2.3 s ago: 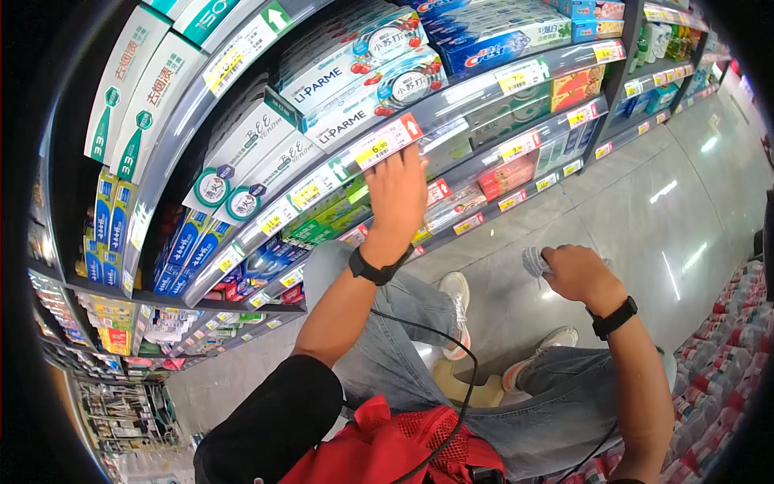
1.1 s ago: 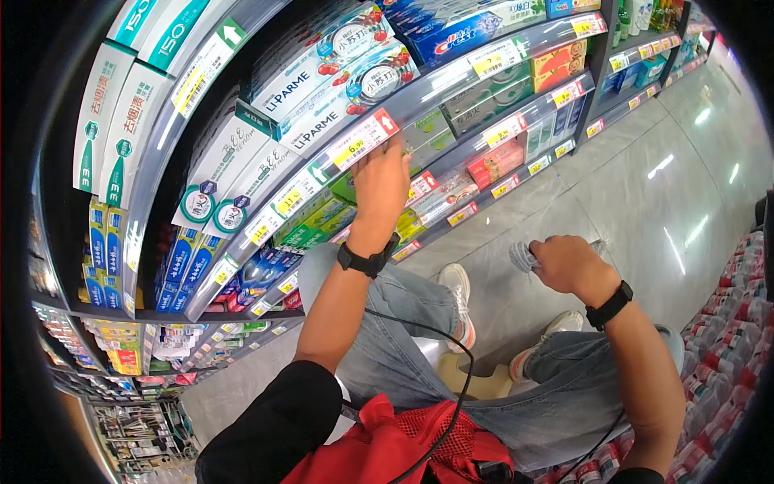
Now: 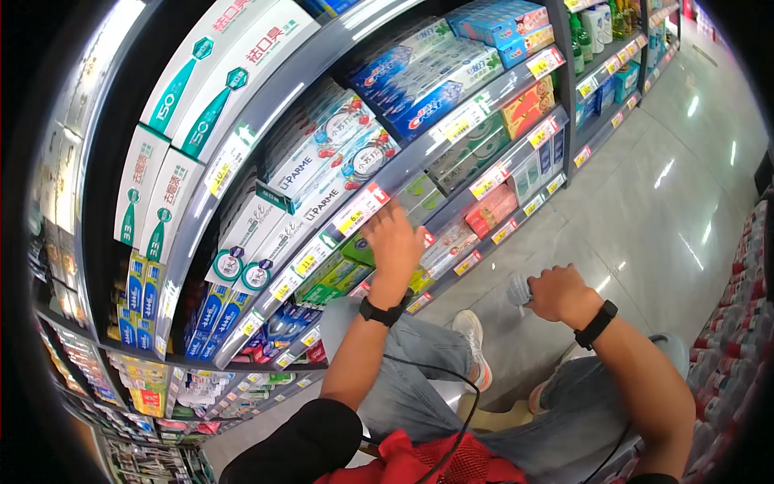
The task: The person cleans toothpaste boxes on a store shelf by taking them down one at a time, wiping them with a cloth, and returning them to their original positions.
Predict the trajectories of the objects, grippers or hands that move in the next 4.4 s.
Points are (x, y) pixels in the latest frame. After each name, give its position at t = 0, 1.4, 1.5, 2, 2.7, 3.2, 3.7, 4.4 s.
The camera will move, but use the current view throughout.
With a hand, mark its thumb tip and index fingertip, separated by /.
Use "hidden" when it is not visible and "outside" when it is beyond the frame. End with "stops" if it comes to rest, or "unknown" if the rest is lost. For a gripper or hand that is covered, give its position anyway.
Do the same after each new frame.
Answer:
gray striped cloth: (520, 290) (498, 318) (509, 311) (534, 315) (605, 210) (648, 154) (591, 161) (611, 164)
green and white toothpaste box: (466, 150) (466, 150) (466, 150) (480, 137) (553, 153) (567, 141) (592, 132) (617, 157)
left hand: (419, 233)/(385, 195) (470, 154)/(460, 128) (474, 161)/(449, 135) (465, 159)/(451, 133) (535, 185)/(510, 159) (560, 156)/(538, 143) (568, 164)/(549, 129) (586, 188)/(574, 144)
right hand: (536, 298)/(538, 292) (512, 328)/(515, 319) (527, 326)/(525, 315) (550, 319)/(551, 319) (637, 176)/(614, 187) (686, 148)/(646, 123) (574, 160)/(568, 153) (638, 149)/(603, 139)

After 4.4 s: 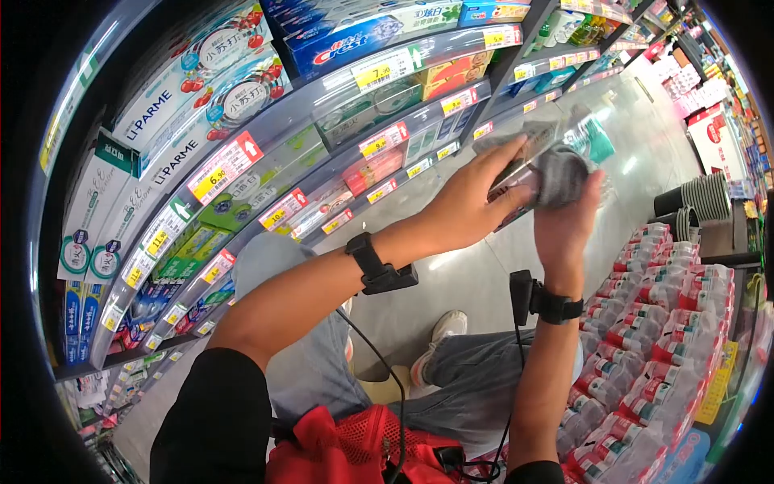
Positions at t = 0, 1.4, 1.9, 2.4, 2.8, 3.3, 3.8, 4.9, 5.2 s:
gray striped cloth: (559, 175) (528, 187) (584, 192) (607, 189) (571, 186) (578, 189) (595, 198) (642, 205) (639, 185)
green and white toothpaste box: (550, 160) (475, 127) (533, 154) (546, 173) (544, 140) (546, 146) (555, 173) (560, 191) (557, 185)
left hand: (525, 193)/(522, 140) (508, 170)/(491, 121) (503, 149)/(504, 138) (512, 222)/(511, 189) (518, 202)/(513, 173) (522, 201)/(507, 182) (517, 218)/(525, 158) (515, 222)/(546, 168) (515, 217)/(539, 162)
right hand: (597, 175)/(557, 147) (553, 168)/(504, 142) (610, 169)/(584, 161) (631, 182)/(603, 154) (579, 164)/(531, 142) (588, 167)/(540, 151) (572, 166)/(541, 164) (578, 183)/(640, 161) (616, 182)/(627, 160)

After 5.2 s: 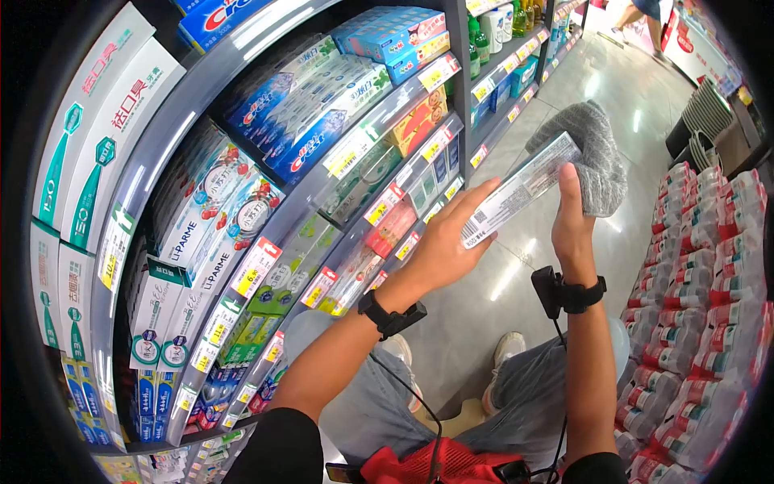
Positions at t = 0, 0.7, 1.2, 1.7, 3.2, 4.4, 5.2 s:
gray striped cloth: (590, 151) (584, 153) (548, 168) (508, 189) (550, 185) (484, 267) (453, 270)
green and white toothpaste box: (520, 190) (512, 184) (502, 179) (487, 151) (528, 179) (479, 193) (442, 201)
left hand: (495, 234)/(493, 178) (501, 238)/(489, 179) (509, 247)/(488, 189) (472, 233)/(461, 166) (503, 266)/(508, 187) (471, 190)/(455, 170) (431, 184)/(420, 141)
right hand: (561, 163)/(574, 132) (588, 167)/(572, 144) (512, 207)/(527, 156) (467, 243)/(489, 172) (553, 156)/(579, 134) (490, 190)/(461, 218) (476, 207)/(435, 216)

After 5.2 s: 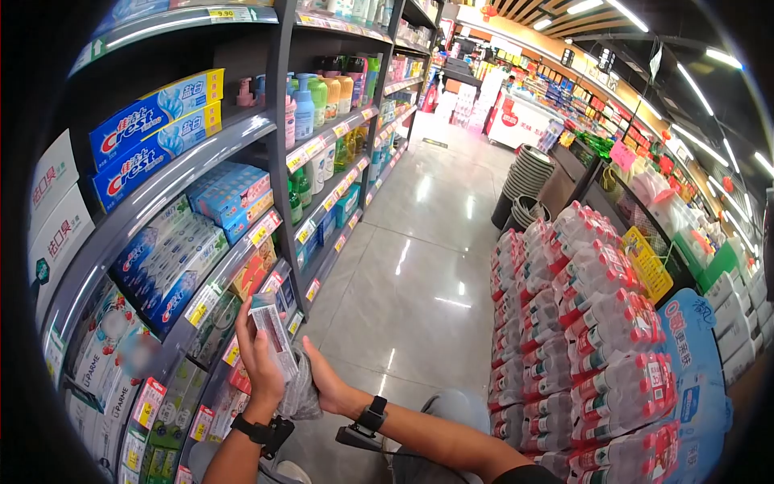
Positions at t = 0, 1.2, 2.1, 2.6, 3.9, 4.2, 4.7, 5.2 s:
gray striped cloth: (300, 390) (338, 338) (364, 307) (370, 296) (349, 302) (342, 308) stops
green and white toothpaste box: (275, 339) (288, 313) (326, 332) (246, 318) (208, 328) (213, 326) (207, 329) (212, 325)
left hand: (260, 330)/(250, 298) (250, 310)/(264, 305) (314, 366)/(303, 358) (238, 350)/(220, 334) (204, 347)/(189, 350) (201, 347)/(189, 350) (198, 352)/(188, 339) (205, 355)/(192, 337)
right hand: (303, 339)/(276, 351) (333, 299)/(336, 296) (383, 261)/(377, 269) (387, 258)/(379, 263) (353, 266)/(348, 271) stops

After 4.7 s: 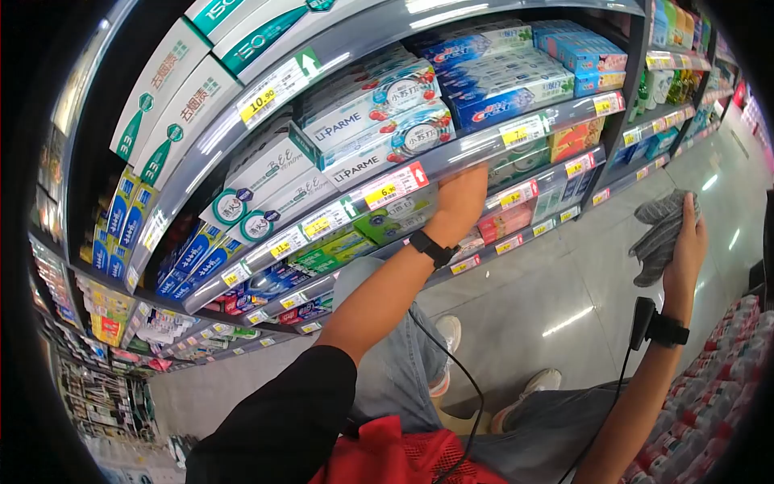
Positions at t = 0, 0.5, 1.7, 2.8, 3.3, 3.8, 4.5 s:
gray striped cloth: (660, 234) (659, 235) (719, 226) (745, 292) (650, 284) (585, 269) (652, 264)
blue and white Crest toothpaste box: (478, 46) (478, 46) (496, 41) (638, 168) (645, 229) (614, 190) (628, 259)
left hand: (483, 173)/(479, 155) (489, 180)/(485, 155) (476, 56)/(465, 34) (621, 225)/(613, 180) (633, 272)/(620, 227) (601, 223)/(602, 210) (610, 289)/(618, 249)
right hand: (688, 195)/(677, 198) (691, 199)/(679, 200) (744, 242)/(741, 200) unknown

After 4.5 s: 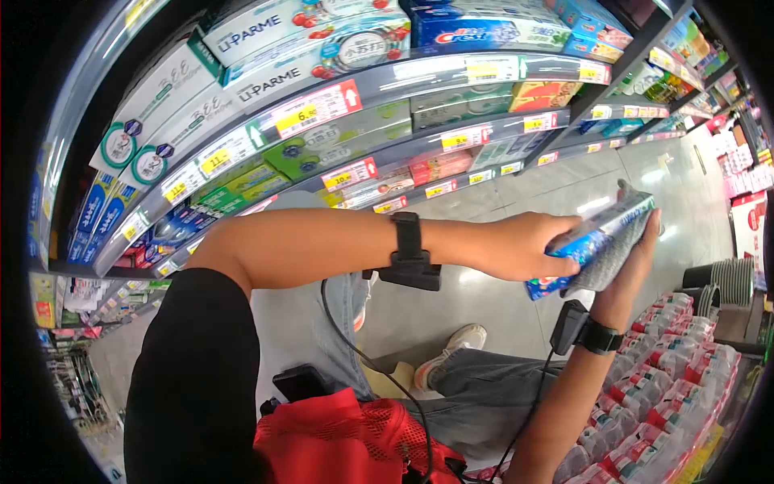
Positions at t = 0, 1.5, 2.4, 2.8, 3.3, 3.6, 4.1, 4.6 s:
gray striped cloth: (614, 252) (642, 265) (592, 247) (637, 264) (615, 246) (623, 251) (629, 218) (679, 245)
blue and white Crest toothpaste box: (593, 242) (629, 240) (628, 198) (625, 238) (597, 191) (586, 237) (632, 177) outside
left hand: (574, 275)/(585, 229) (586, 239)/(562, 283) (584, 244)/(568, 235) (578, 246)/(566, 220) (579, 159)/(565, 164) (540, 242)/(526, 229) (607, 192)/(601, 141) outside
right hand: (658, 212)/(630, 191) (690, 236)/(658, 191) (643, 201)/(615, 182) (695, 237)/(674, 208) (663, 211)/(644, 207) (664, 212)/(651, 211) (686, 216)/(656, 181) (712, 261)/(709, 221)

